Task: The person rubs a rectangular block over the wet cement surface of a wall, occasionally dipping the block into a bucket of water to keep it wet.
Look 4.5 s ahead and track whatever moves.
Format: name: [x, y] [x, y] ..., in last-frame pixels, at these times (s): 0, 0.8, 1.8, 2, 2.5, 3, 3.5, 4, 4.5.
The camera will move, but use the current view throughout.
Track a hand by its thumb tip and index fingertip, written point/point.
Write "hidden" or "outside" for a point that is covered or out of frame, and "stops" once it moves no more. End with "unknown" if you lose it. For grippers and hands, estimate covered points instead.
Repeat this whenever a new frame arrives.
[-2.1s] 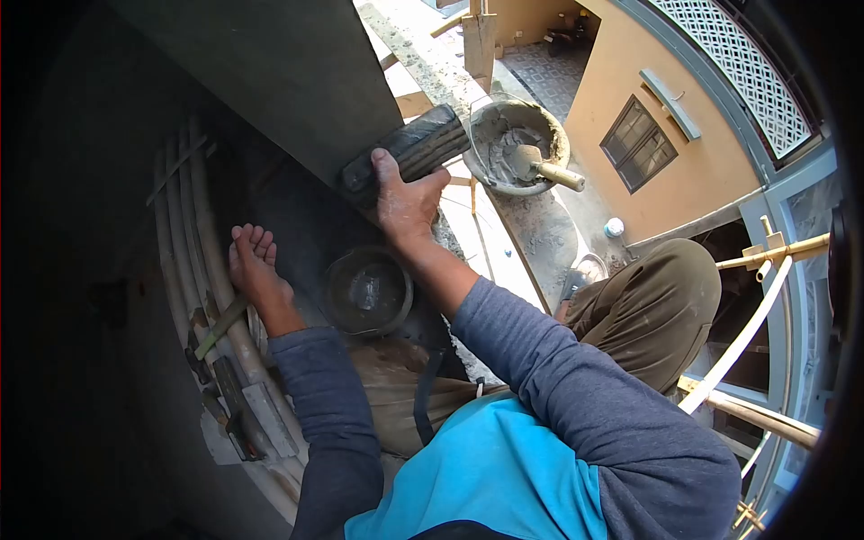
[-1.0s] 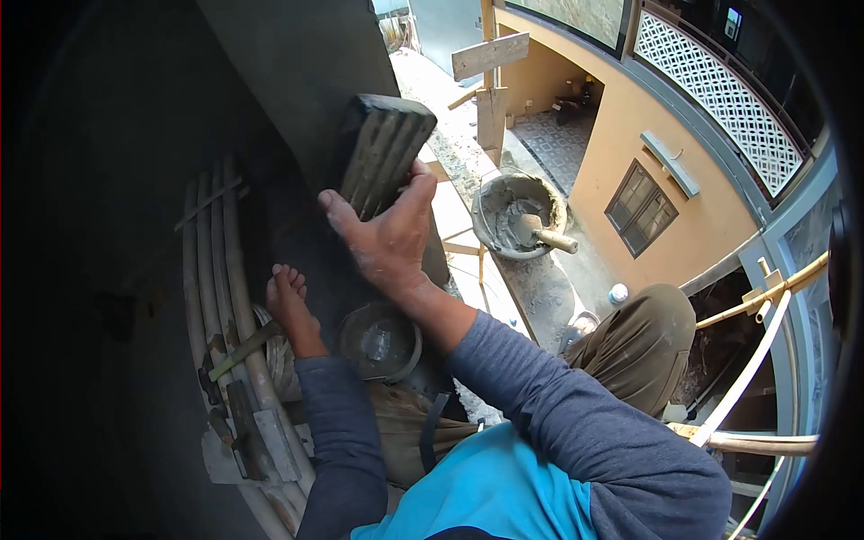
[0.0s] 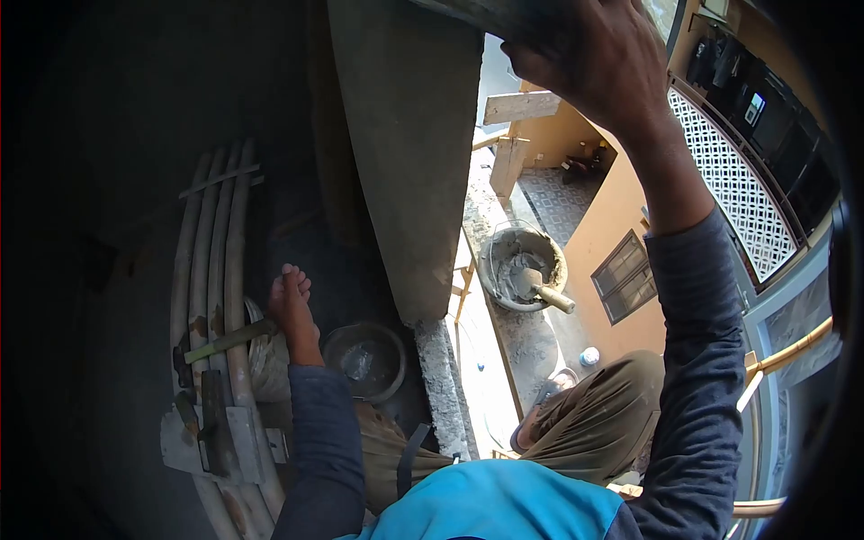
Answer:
dark ridged rectangular block: [493, 13] [419, 132] [481, 11] [470, 29] [470, 24] [415, 252] [419, 116] [522, 74] [475, 141]
left hand: [288, 262]/[295, 265] [291, 262]/[298, 266] [298, 261]/[304, 264] [300, 260]/[306, 264] [301, 260]/[307, 265] [305, 260]/[310, 265] [299, 260]/[305, 264] [299, 279]/[303, 286] [300, 295]/[303, 304]
right hand: [535, 46]/outside [474, 151]/[443, 84] [529, 62]/outside [516, 71]/outside [520, 72]/outside [453, 233]/[426, 212] [463, 138]/[446, 80] [537, 96]/[537, 48] [485, 154]/[483, 109]

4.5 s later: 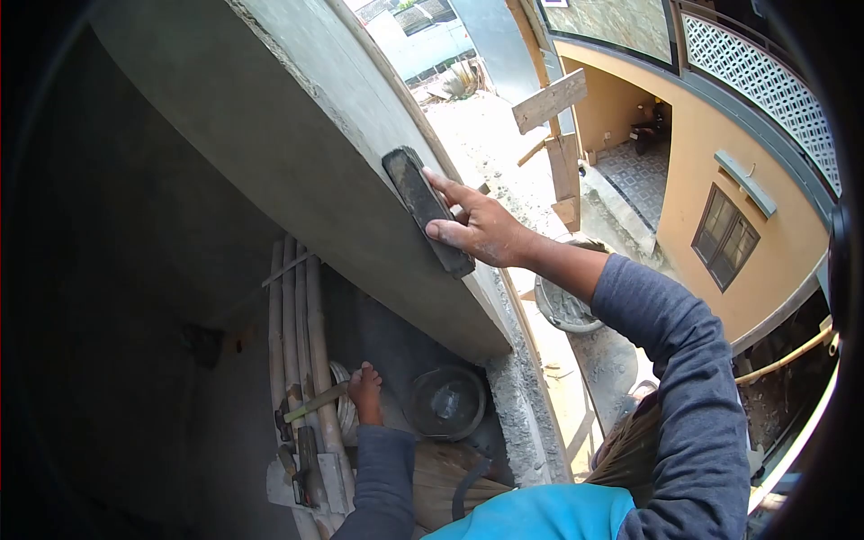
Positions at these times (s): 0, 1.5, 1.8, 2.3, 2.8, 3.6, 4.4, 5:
dark ridged rectangular block: [427, 212] [456, 407] [452, 404] [442, 395] [493, 300] [481, 282] [480, 277] [495, 310]
left hand: [365, 359]/[371, 364] [296, 353]/[303, 347] [324, 345]/[330, 337] [319, 345]/[326, 343] [372, 325]/[398, 307] [373, 336]/[409, 318] stops
right hand: [432, 226]/[431, 172] [465, 406]/[460, 396] [457, 406]/[460, 397] [465, 412]/[451, 372] [516, 337]/[500, 256] [481, 291]/[486, 247] [479, 277]/[488, 241] [491, 301]/[501, 280]

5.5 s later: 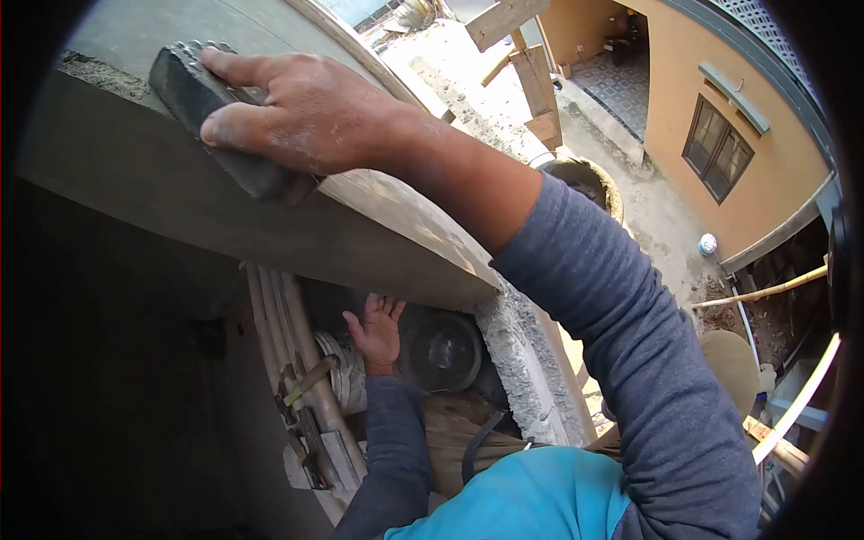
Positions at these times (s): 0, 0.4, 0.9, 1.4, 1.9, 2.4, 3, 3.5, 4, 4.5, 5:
dark ridged rectangular block: [229, 124] [339, 166] [117, 59] [399, 186] [360, 178] [319, 155] [374, 189] [297, 139] [338, 180] [485, 274] [495, 281]
right hand: [214, 132]/[229, 55] [365, 200]/[329, 120] [103, 76]/[122, 7] [396, 191]/[399, 136] [345, 183]/[358, 126] [331, 193]/[300, 112] [375, 218]/[348, 144] [283, 135]/[296, 84] [327, 172]/[342, 120] [475, 260]/[486, 238] [481, 268]/[489, 244]

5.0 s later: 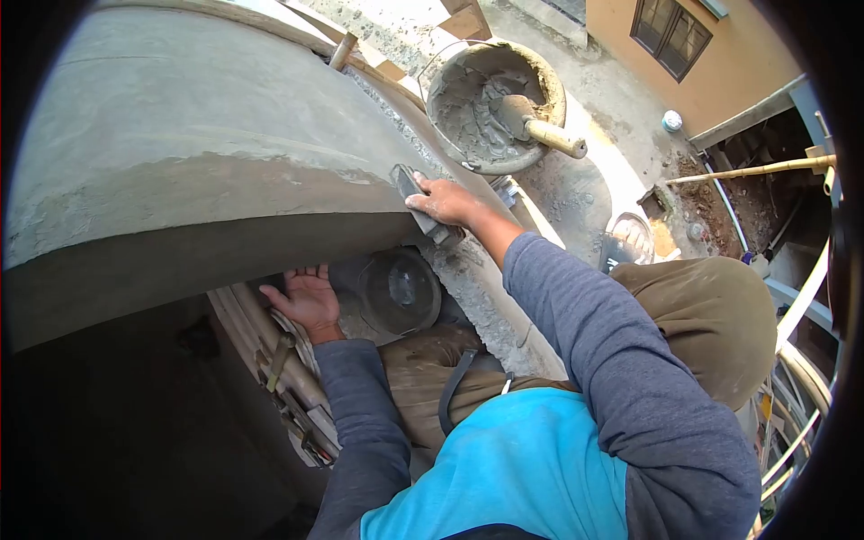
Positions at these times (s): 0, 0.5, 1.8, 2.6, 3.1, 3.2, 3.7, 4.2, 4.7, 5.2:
dark ridged rectangular block: [424, 207] [351, 185] [357, 336] [417, 299] [388, 313] [384, 320] [345, 292] [356, 154] [304, 181] [404, 189]
left hand: [258, 287]/[284, 242] [258, 282]/[277, 241] [240, 356]/[245, 346] [226, 337]/[235, 320] [251, 314]/[256, 302] [254, 309]/[259, 298] [261, 271]/[278, 247] [270, 252]/[280, 226] [265, 245]/[281, 217] [264, 243]/[283, 212]
right hand: [401, 198]/[407, 165] [341, 191]/[341, 146] [355, 350]/[339, 301] [419, 293]/[414, 281] [395, 331]/[388, 295] [397, 343]/[379, 301] [367, 342]/[315, 251] [376, 208]/[355, 116] [338, 212]/[294, 138] [420, 210]/[396, 162]

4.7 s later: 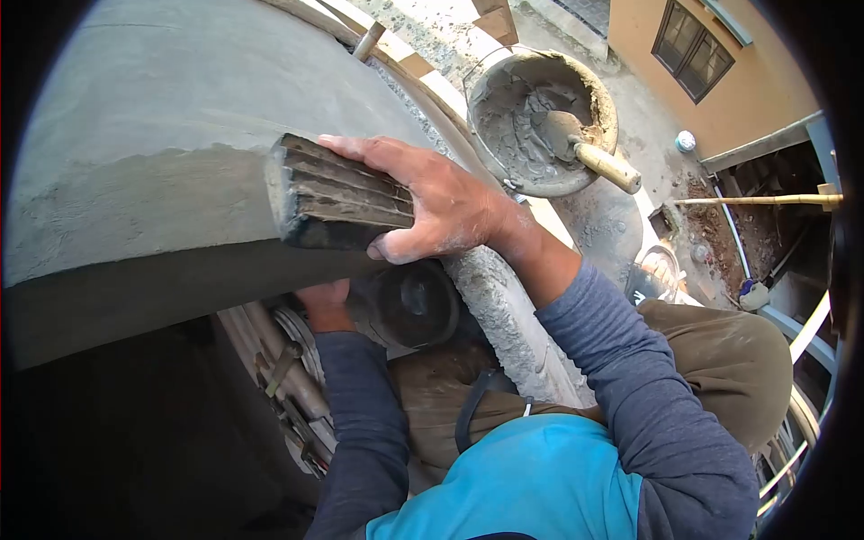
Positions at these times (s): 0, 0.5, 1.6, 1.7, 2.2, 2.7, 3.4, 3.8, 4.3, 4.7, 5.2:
dark ridged rectangular block: [344, 196] [444, 205] [303, 226] [345, 213] [394, 189] [472, 222] [443, 205] [390, 236] [455, 242] [464, 233] [469, 219]
left hand: [279, 252]/[299, 222] [277, 250]/[301, 217] [303, 252]/[302, 225] [308, 240]/[307, 220] [276, 251]/[301, 217] stops
right hand: [386, 239]/[334, 138] [461, 231]/[436, 172] [366, 247]/[314, 147] [393, 245]/[353, 158] [409, 221]/[403, 147] [460, 221]/[467, 184] [435, 206]/[447, 167] [388, 233]/[397, 177] [443, 225]/[461, 199] [439, 208]/[453, 187] [438, 195]/[452, 176]

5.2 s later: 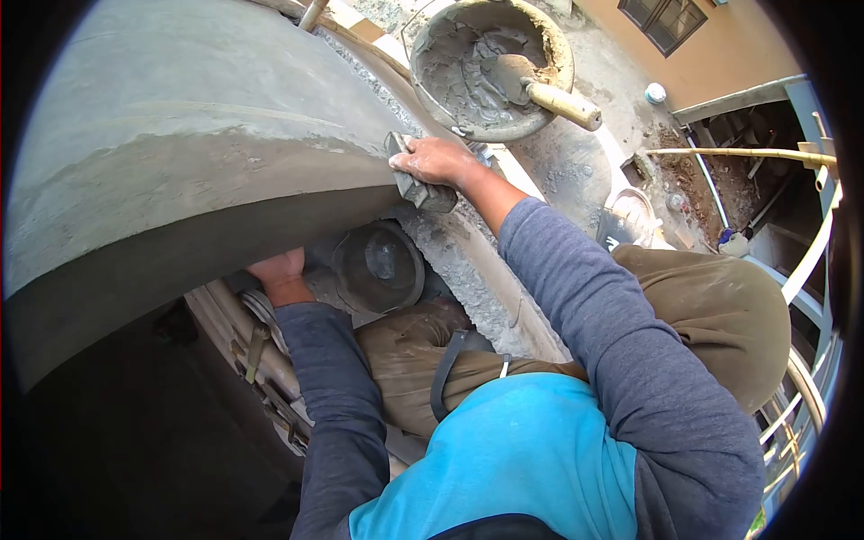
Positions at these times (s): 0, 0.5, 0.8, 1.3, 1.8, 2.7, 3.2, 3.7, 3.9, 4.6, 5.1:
dark ridged rectangular block: [420, 173] [340, 137] [277, 173] [249, 138] [179, 137] [225, 179] [327, 167] [343, 134] [286, 132] [309, 102] [200, 189]
right hand: [382, 151]/[400, 131] [305, 123]/[320, 92] [270, 172]/[267, 108] [265, 165]/[232, 102] [203, 162]/[175, 102] [224, 183]/[225, 110] [295, 150]/[319, 113] [313, 144]/[319, 100] [288, 135]/[282, 90] [312, 124]/[301, 71] [173, 182]/[209, 107]

